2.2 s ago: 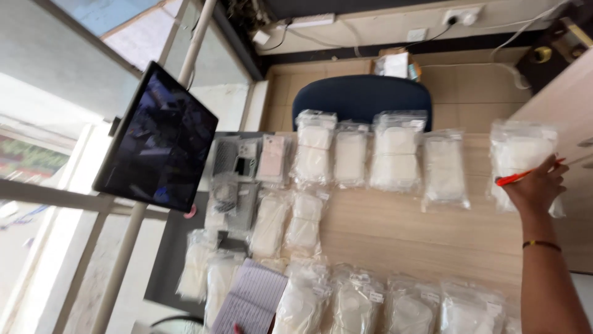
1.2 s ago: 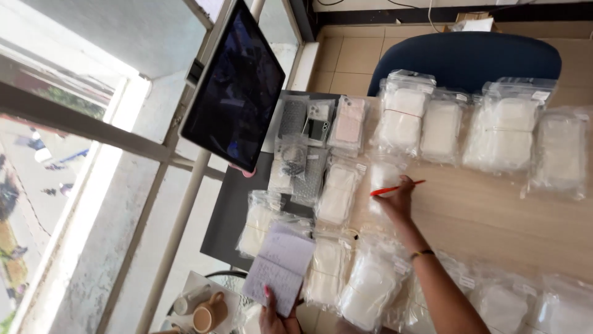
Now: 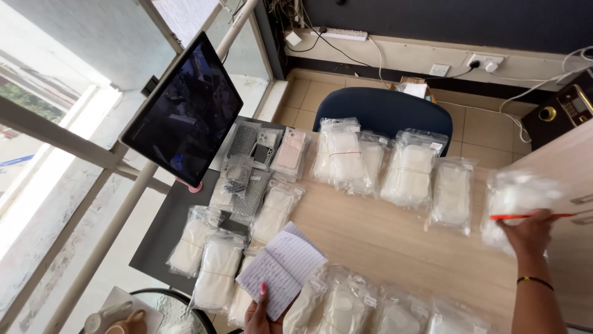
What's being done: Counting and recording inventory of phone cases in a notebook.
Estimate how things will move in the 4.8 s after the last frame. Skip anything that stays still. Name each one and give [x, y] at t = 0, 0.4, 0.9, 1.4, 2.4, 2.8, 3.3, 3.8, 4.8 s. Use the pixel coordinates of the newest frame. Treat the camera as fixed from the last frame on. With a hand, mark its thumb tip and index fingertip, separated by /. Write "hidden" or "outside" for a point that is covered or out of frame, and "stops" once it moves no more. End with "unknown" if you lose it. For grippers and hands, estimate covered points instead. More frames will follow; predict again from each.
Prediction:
small lined notebook: [282, 269] [311, 256] [296, 231] [262, 234] [261, 232] [258, 233] [254, 235] [255, 229] [180, 277]
orange pen: [528, 216] [491, 219] [369, 265] [321, 275] [324, 272] [322, 266] [320, 247] [315, 265] [295, 215]
banded bundle of bagged clear phone cases: [522, 202] [505, 209] stops
banded bundle of bagged clear phone cases: [275, 212] [275, 212] [275, 212] [275, 212] [275, 212] [275, 212] [275, 212] [275, 212] [291, 206]
left hand: [261, 286]/[268, 277] [287, 275]/[300, 267] [271, 256]/[287, 243] [236, 258]/[257, 243] [234, 257]/[255, 241] [231, 256]/[252, 240] [230, 256]/[250, 242] [230, 255]/[248, 241] [160, 297]/[164, 287]
right hand: [497, 215]/[545, 211] [497, 217]/[480, 211] [312, 248]/[326, 254] [279, 257]/[295, 255] [280, 254]/[293, 252] [279, 251]/[291, 249] [278, 250]/[291, 248] [271, 258]/[279, 256] [279, 216]/[312, 214]

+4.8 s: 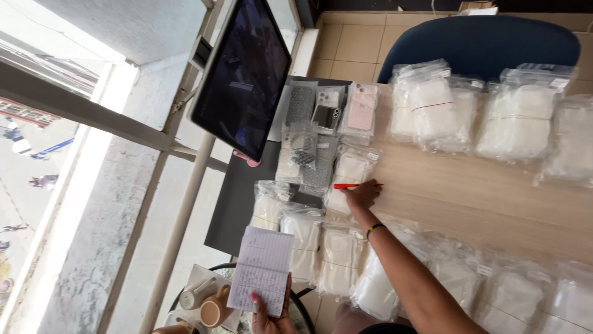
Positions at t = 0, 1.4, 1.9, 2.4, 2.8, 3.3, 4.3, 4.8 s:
small lined notebook: [261, 270] [301, 245] [342, 242] [380, 239] [447, 218] [407, 228] [419, 226] [417, 223]
orange pen: [355, 186] [418, 192] [565, 221] [578, 141] outside [485, 228] [544, 277] [540, 278]
banded bundle of bagged clear phone cases: [351, 176] [378, 179] [536, 210] [575, 133] stops
left hand: [249, 296]/[246, 281] [283, 274]/[286, 251] unknown
right hand: [338, 188]/[374, 182] [387, 184]/[386, 176] [537, 203]/[561, 199] [581, 126]/outside [543, 237]/[513, 243] [434, 247]/[440, 243] [442, 259]/[468, 258] [438, 258]/[464, 258]

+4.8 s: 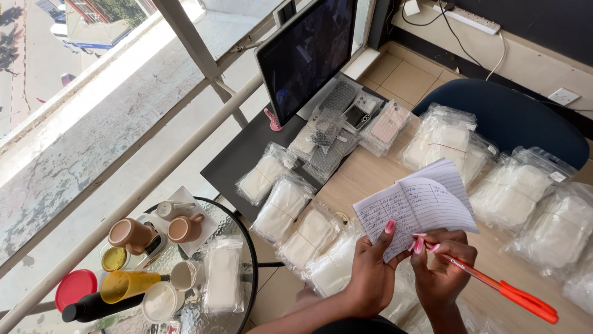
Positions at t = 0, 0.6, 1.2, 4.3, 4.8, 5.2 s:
small lined notebook: [414, 209] [412, 211] [408, 211] [352, 209] [338, 221] [348, 218]
orange pen: [491, 281] [488, 282] [493, 278] hidden outside outside
left hand: [391, 224]/[399, 218] [390, 227]/[395, 217] [387, 225]/[394, 220] [334, 218]/[340, 215] [328, 230]/[325, 219] [341, 226]/[334, 213]

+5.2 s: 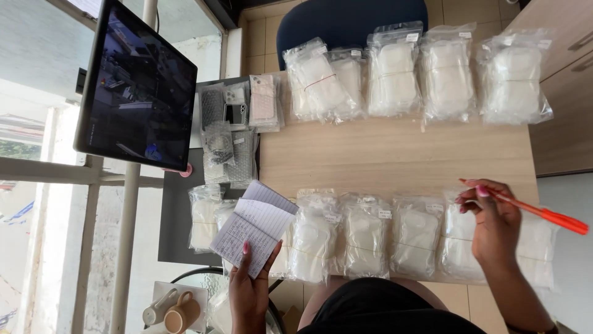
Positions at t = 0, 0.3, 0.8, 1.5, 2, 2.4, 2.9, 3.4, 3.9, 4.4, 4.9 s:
small lined notebook: [254, 228] [227, 223] [231, 222] [258, 203] [247, 214] [255, 222] [270, 224] [263, 234] [246, 233] [262, 209] [285, 195]
orange pen: [524, 206] [525, 190] [533, 214] [423, 240] [425, 221] [480, 217] [498, 190] [463, 156] [354, 130] [363, 137] [379, 229]
banded bundle of bagged clear phone cases: [416, 238] [416, 238] [416, 238] [414, 230] [411, 219] [424, 209] [458, 191] [425, 168] [326, 156] [298, 150] [298, 150]
left hand: [244, 246]/[244, 231] [223, 244]/[214, 230] [226, 245]/[216, 230] [247, 218]/[241, 203] [236, 230]/[235, 214] [244, 238]/[244, 222] [259, 243]/[258, 228] [254, 253]/[254, 240] [237, 252]/[242, 240] [245, 229]/[257, 216] [266, 225]/[282, 204]
right hand: [477, 189]/[474, 187] [501, 177]/[498, 176] [499, 203]/[490, 201] [394, 254]/[430, 255] [393, 238]/[426, 235] [438, 228]/[463, 228] [461, 222]/[472, 190] [435, 198]/[439, 165] [341, 161]/[352, 147] [357, 140]/[355, 137] [340, 224]/[339, 225]

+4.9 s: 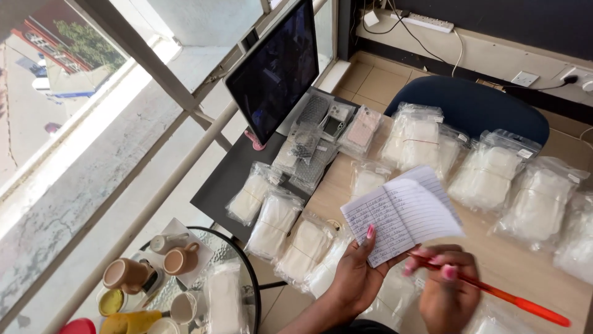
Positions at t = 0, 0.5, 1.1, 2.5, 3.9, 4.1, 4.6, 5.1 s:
small lined notebook: [400, 215] [397, 222] [396, 221] [394, 221] [387, 225] [391, 227] [365, 240] [377, 248]
orange pen: [491, 290] [483, 292] [481, 290] [479, 287] [472, 276] [484, 269] [511, 304] [517, 307]
left hand: [371, 230]/[388, 221] [364, 238]/[382, 232] [364, 241]/[380, 235] [363, 240]/[381, 231] [358, 238]/[377, 229] [360, 238]/[378, 229] [344, 248]/[353, 241] [359, 255]/[365, 246]
right hand: [448, 267]/[443, 267] [405, 255]/[424, 263] [406, 256]/[427, 263] [403, 252]/[424, 261] [399, 255]/[415, 259] [409, 258]/[425, 263] [462, 294]/[476, 298] [468, 295]/[482, 301]

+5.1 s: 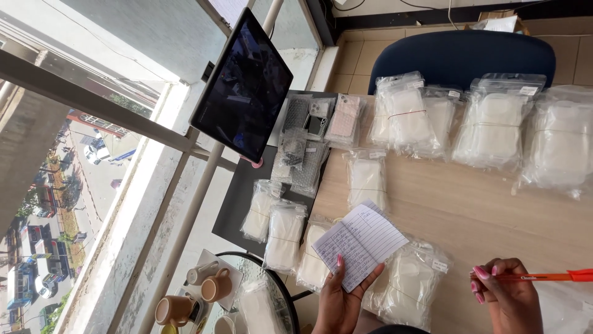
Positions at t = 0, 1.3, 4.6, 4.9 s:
small lined notebook: [359, 246] [363, 248] [347, 243] [348, 242]
orange pen: [537, 276] [523, 296] hidden hidden
left hand: [337, 258]/[350, 245] [338, 262]/[350, 247] [325, 259]/[337, 242] [325, 257]/[339, 242]
right hand: [481, 272]/[497, 276] [454, 275]/[447, 275] unknown

